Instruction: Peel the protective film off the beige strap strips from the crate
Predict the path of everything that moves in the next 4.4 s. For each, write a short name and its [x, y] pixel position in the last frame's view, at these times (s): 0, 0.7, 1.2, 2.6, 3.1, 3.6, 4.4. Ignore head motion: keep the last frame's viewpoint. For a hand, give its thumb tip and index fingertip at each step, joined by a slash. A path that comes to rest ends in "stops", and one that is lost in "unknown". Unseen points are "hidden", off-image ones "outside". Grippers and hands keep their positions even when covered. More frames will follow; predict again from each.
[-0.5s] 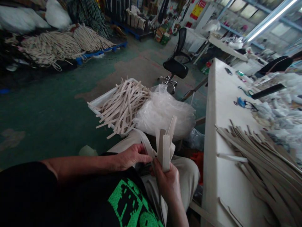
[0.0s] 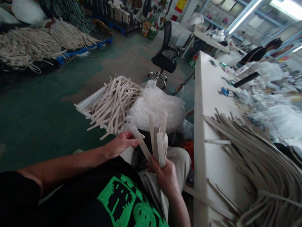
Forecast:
bunch of beige straps: [160, 153] [159, 158] [180, 159] [176, 143] [180, 144] [175, 142] [169, 140]
beige strap: [143, 146] [140, 144] [131, 143] [132, 165] [123, 161] [107, 137] hidden
left hand: [143, 146]/[142, 143] [147, 162]/[152, 156] [107, 102]/[112, 100] [152, 154]/[147, 156] [141, 155]/[134, 161] [105, 130]/[107, 134] [126, 111]/[124, 113]
right hand: [149, 155]/[148, 161] [148, 159]/[144, 159] [174, 163]/[166, 170] [167, 143]/[164, 150] [170, 143]/[168, 153] [168, 141]/[166, 149] [163, 139]/[160, 141]

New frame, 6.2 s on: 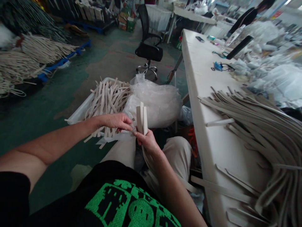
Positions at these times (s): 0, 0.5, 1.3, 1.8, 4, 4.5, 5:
bunch of beige straps: [143, 125] [145, 126] [154, 125] [156, 127] hidden [147, 137] [144, 134]
clear plastic film sleeve: [124, 134] [133, 132] [142, 134] [143, 141] hidden [109, 109] [114, 117]
left hand: [132, 132]/[127, 133] [127, 127]/[125, 127] [107, 207]/[116, 185] [142, 154]/[141, 152] unknown
right hand: [133, 132]/[135, 130] [136, 135]/[139, 137] [145, 128]/[148, 133] [148, 128]/[148, 131] unknown

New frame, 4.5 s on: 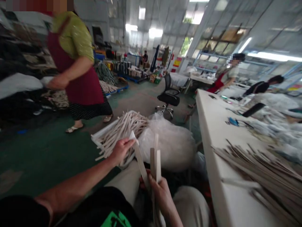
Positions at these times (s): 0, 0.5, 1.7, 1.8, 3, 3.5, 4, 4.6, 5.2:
bunch of beige straps: [156, 172] [154, 167] [149, 167] [146, 165] hidden hidden [148, 170] [149, 184] [153, 187]
beige strap: [142, 165] [142, 160] [136, 165] [134, 162] hidden hidden [137, 163] [139, 178] [141, 182]
clear plastic film sleeve: [133, 137] [134, 144] [127, 152] [125, 152] [127, 163] [130, 158] [134, 152] [134, 163] [135, 158]
left hand: [137, 142]/[137, 145] [136, 144]/[136, 148] [134, 160]/[131, 165] [134, 161]/[131, 166] [135, 169]/[135, 171] unknown
right hand: [148, 175]/[144, 174] [145, 165]/[144, 180] [139, 171]/[139, 172] [138, 169]/[139, 171] unknown

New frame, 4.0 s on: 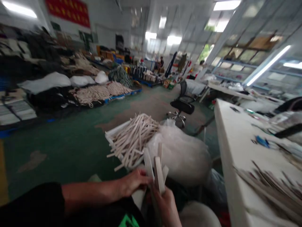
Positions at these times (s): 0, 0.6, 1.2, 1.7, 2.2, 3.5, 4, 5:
bunch of beige straps: [160, 177] [160, 191] [164, 195] [177, 198] [174, 203] [191, 180] [192, 186] [175, 195]
beige strap: [149, 167] [150, 183] [152, 188] [153, 194] [150, 205] [139, 202] [128, 159] [168, 168]
clear plastic film sleeve: [147, 156] [146, 166] [147, 161] [152, 173] [146, 185] [131, 202] [127, 154] hidden
left hand: [153, 182]/[150, 182] [153, 183]/[150, 184] [153, 178]/[149, 177] [154, 186]/[150, 184] [145, 168]/[149, 172] [158, 195]/[153, 201] [123, 153]/[127, 156] [178, 186]/[176, 180]
right hand: [150, 187]/[150, 198] [152, 193]/[150, 205] [155, 200]/[154, 212] [163, 199]/[157, 200] [161, 215]/[158, 218] [182, 179]/[176, 179] [182, 178]/[178, 178] [164, 192]/[158, 196]

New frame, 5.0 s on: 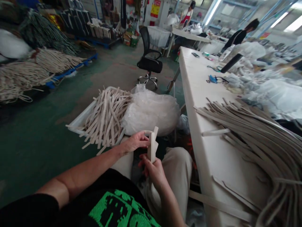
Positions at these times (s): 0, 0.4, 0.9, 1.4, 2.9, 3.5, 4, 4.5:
bunch of beige straps: [152, 151] [154, 157] [154, 152] [151, 151] [132, 149] [133, 151] [145, 145] [150, 144]
beige strap: [142, 134] [136, 141] [117, 139] hidden hidden hidden hidden hidden
clear plastic film sleeve: hidden hidden hidden hidden [122, 154] [125, 157] [136, 152] [138, 151]
left hand: [152, 145]/[151, 139] [142, 151]/[144, 146] [124, 129]/[124, 129] unknown
right hand: [141, 155]/[139, 158] [148, 156]/[143, 169] [150, 151]/[146, 164] [147, 150]/[143, 164] [122, 146]/[122, 150] [126, 149]/[123, 157] [135, 145]/[133, 149] [141, 143]/[138, 148]

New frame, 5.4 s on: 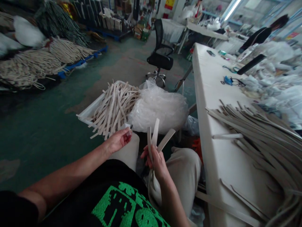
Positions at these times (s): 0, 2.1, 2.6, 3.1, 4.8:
bunch of beige straps: [154, 144] hidden hidden [152, 148] [149, 151]

